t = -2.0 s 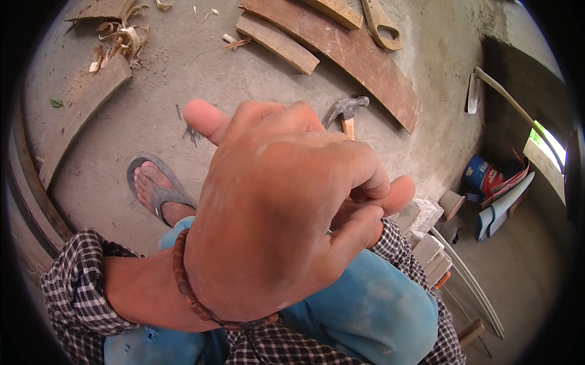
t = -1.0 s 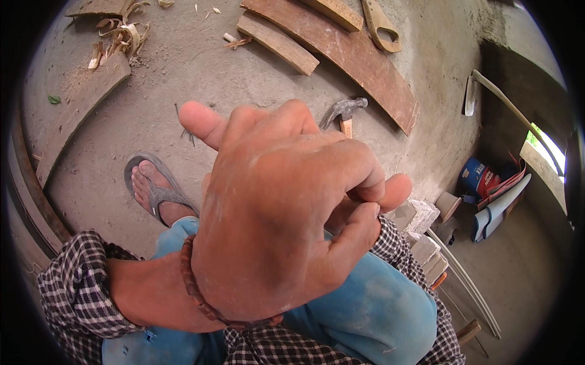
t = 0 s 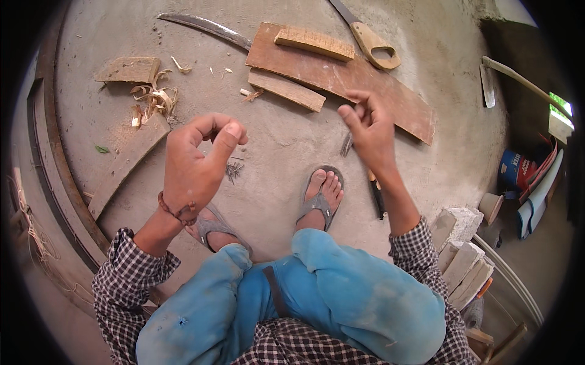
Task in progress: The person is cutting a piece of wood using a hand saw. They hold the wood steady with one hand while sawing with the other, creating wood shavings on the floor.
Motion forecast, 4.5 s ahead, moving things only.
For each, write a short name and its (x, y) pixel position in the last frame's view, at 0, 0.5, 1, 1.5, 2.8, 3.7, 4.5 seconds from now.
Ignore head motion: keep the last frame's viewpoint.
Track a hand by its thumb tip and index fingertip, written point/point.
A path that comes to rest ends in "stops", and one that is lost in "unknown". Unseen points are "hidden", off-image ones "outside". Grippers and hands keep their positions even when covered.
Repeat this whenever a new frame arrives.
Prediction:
thin brown plywood board: (340, 80) (340, 80) (344, 87) (320, 87) (298, 96) (299, 95) (311, 103)
short wooden block: (314, 43) (322, 30) (339, 60) (326, 73) (252, 98) (262, 93) (270, 92)
left hand: (237, 130)/(238, 137) (231, 87)/(223, 82) (255, 64)/(252, 62) (224, 70)/(226, 63) (206, 83)/(216, 82) (226, 88)/(217, 85) (229, 92)/(213, 85)
right hand: (339, 107)/(344, 95) (338, 47)/(347, 29) (353, 81)/(364, 66) (354, 98)/(357, 70) (282, 111)/(273, 87) (298, 108)/(293, 86) (320, 146)/(308, 137)

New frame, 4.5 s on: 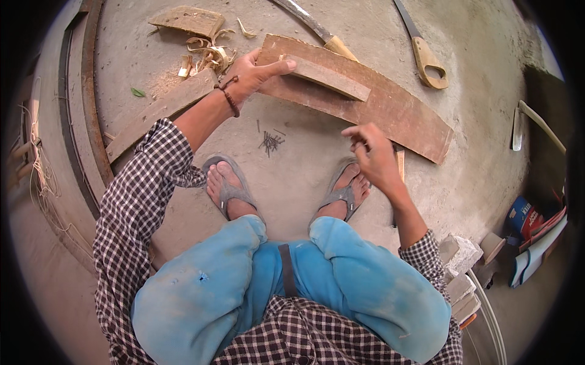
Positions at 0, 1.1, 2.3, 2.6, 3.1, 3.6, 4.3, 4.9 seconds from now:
thin brown plywood board: (364, 99) (361, 92) (356, 91) (359, 87) (359, 86) (360, 85) (362, 84) (346, 104)
left hand: (290, 66)/(271, 57) (290, 64)/(280, 53) (293, 67)/(278, 49) (293, 70)/(280, 46) (292, 76)/(281, 49) (294, 74)/(280, 49) (288, 88)/(282, 52) (275, 85)/(276, 59)
right hand: (363, 141)/(353, 130) (355, 103)/(365, 66) (354, 101)/(358, 73) (367, 105)/(373, 63) (362, 109)/(372, 69) (362, 105)/(370, 66) (364, 114)/(377, 73) (350, 125)/(351, 116)

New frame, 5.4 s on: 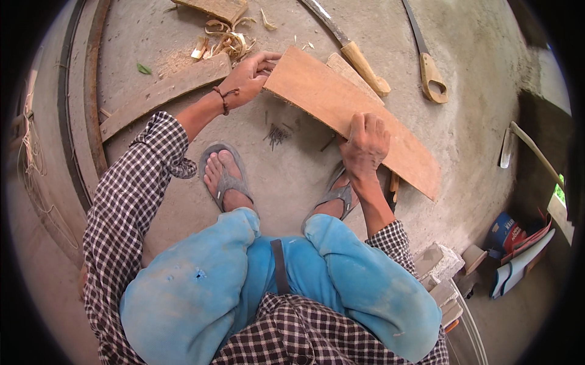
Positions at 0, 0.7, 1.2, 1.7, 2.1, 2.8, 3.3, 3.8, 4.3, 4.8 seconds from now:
thin brown plywood board: (352, 109) (347, 139) (345, 140) (356, 129) (371, 79) stops
short wooden block: hidden (321, 89) (318, 86) (391, 50) (397, 79) (340, 60) stops
short wooden block: (354, 77) (346, 77) (396, 46) stops
machete with wooden handle: (336, 32) (338, 34) (365, 13) stops
left hand: (274, 75)/(282, 58) (274, 113)/(278, 105) (273, 115)/(277, 108) (280, 92)/(288, 89) (291, 52)/(292, 71) (292, 55)/(295, 55) (298, 52)/(300, 50) (300, 52)/(300, 49) (298, 53)/(298, 49) (299, 47)/(298, 48)
right hand: (352, 131)/(354, 121) (357, 86)/(361, 69) (333, 94)/(350, 80) (397, 57)/(385, 53) (393, 97)/(404, 79) (361, 80)/(357, 56) (364, 81)/(360, 57) (365, 83)/(358, 59) stops

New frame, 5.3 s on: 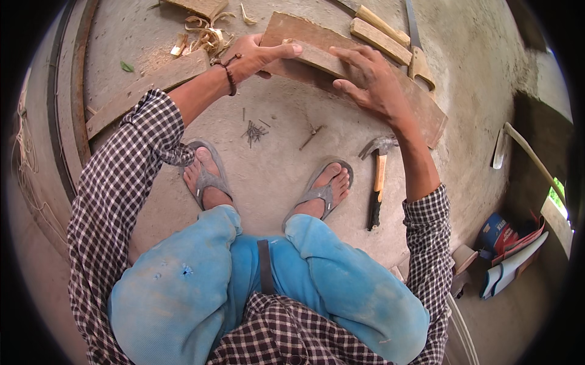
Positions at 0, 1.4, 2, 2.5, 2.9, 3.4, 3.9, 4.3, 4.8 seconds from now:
left hand: (302, 51)/(280, 48) (296, 54)/(277, 49) (293, 51)/(276, 51) (292, 53)/(277, 51) (292, 53)/(277, 50) (292, 53)/(279, 52) (291, 54)/(277, 52) (290, 52)/(277, 51) (295, 55)/(274, 51)
right hand: (342, 80)/(340, 47) (352, 85)/(347, 62) stops

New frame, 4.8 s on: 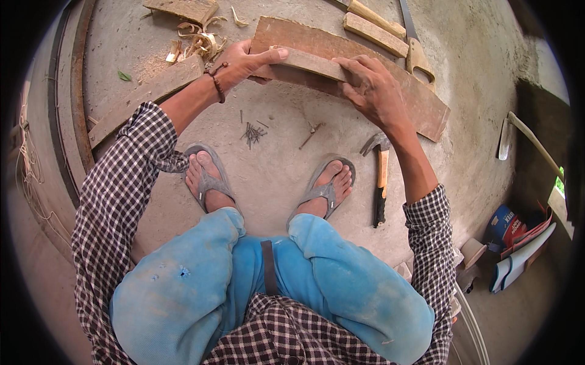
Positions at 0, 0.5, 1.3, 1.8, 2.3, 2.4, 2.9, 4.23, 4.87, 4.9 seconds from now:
thin brown plywood board: (347, 75) (346, 65) (344, 157) (342, 130) (344, 114) (345, 115) (336, 117) (330, 119) (328, 113) (328, 113)
left hand: (286, 54)/(267, 52) (287, 54)/(270, 54) (259, 143)/(253, 146) (255, 110)/(247, 111) (261, 88)/(258, 84) (261, 88)/(258, 84) (244, 90)/(264, 85) (275, 79)/(267, 71) (226, 102)/(225, 102) (228, 104)/(227, 105)
right hand: (344, 84)/(338, 59) (347, 82)/(353, 40) (350, 172)/(351, 166) (345, 144)/(345, 130) (344, 137)/(342, 114) (344, 137)/(341, 114) (325, 143)/(332, 121) (331, 97)/(331, 88) (323, 90)/(323, 85) (324, 90)/(324, 85)

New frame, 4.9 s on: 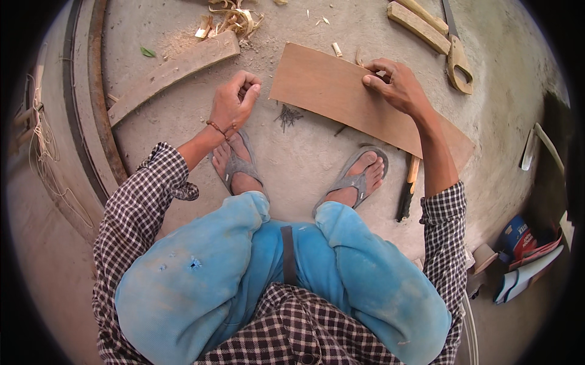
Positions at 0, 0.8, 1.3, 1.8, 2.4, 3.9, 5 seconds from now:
thin brown plywood board: (367, 102) (372, 102) (375, 103) (461, 77) outside (281, 17) (268, 37)
short wooden block: hidden hidden hidden (346, 84) (346, 84) (346, 84) (341, 74)
left hand: (256, 84)/(255, 84) (275, 81)/(271, 81) (277, 80)/(274, 81) outside outside outside (225, 0)/outside
right hand: (365, 77)/(365, 70) (365, 77)/(367, 68) (368, 79)/(367, 71) (446, 22)/(415, 10) (418, 24)/(380, 27) (454, 73)/(465, 55) (365, 88)/(367, 68)

